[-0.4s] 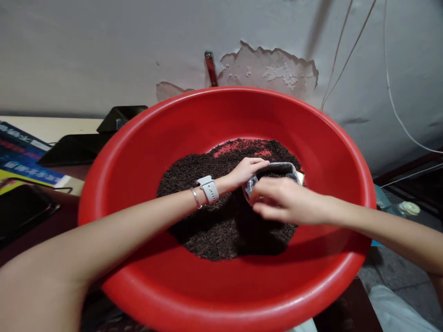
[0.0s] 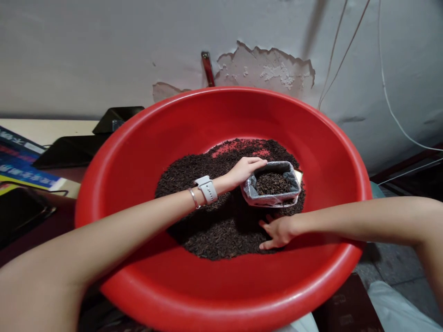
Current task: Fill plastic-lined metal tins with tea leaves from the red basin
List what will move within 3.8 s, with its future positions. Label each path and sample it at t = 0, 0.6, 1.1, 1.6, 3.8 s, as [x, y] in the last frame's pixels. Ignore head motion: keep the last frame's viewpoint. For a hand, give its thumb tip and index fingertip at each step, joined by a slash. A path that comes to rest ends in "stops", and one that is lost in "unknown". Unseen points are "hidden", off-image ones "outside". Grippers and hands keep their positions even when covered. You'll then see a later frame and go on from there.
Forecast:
right hand: [257, 251]/[257, 221] [247, 260]/[257, 244] [251, 173]/[257, 178] [247, 201]/[252, 200] [246, 196]/[249, 198]

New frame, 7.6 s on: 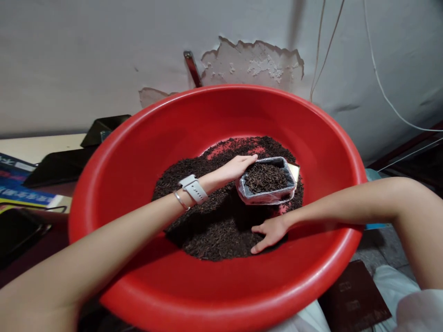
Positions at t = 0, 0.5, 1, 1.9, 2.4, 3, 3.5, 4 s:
clear plastic liner bag: [267, 183] [267, 183] [267, 183] [267, 183] [267, 183] [271, 180] [276, 185] [276, 174]
right hand: [254, 257]/[250, 231] [232, 245]/[232, 235] [248, 164]/[252, 163] [256, 231]/[253, 223] [258, 170]/[266, 173] [271, 161]/[278, 159] [290, 180]/[288, 171] [300, 141]/[300, 139]

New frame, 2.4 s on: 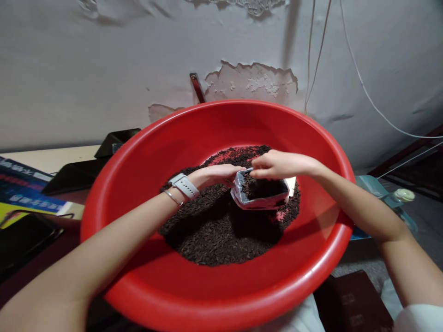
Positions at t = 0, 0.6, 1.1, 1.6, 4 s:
clear plastic liner bag: [260, 191] [262, 183] [264, 185] [261, 173] [260, 167]
left hand: [251, 171]/[245, 179] [254, 170]/[243, 169] [252, 187]/[245, 186] [225, 160]/[219, 171] [275, 185]/[270, 170]
right hand: [252, 177]/[260, 180] [266, 168]/[273, 167] [284, 186]/[282, 177] [291, 150]/[291, 148] [261, 171]/[260, 171]

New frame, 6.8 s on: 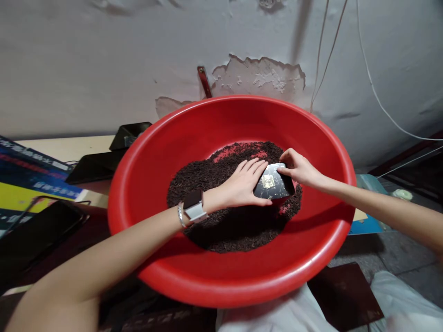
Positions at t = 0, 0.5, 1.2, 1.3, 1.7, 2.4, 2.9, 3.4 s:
black tin lid with gold emblem: [274, 183] [275, 183] [267, 179] [268, 181] [266, 178] [268, 182] [270, 187] [272, 185]
left hand: [272, 202]/[269, 165] [286, 182]/[273, 166] [271, 195]/[266, 163] [266, 202]/[266, 164] [256, 201]/[265, 161] [266, 159]/[263, 166] [291, 169]/[286, 171] [262, 202]/[269, 166]
right hand: [278, 169]/[281, 162] [268, 158]/[268, 162] [273, 193]/[267, 164] [281, 201]/[270, 164] [282, 200]/[270, 164] [261, 120]/[259, 121] [282, 169]/[280, 143] [284, 202]/[270, 167]

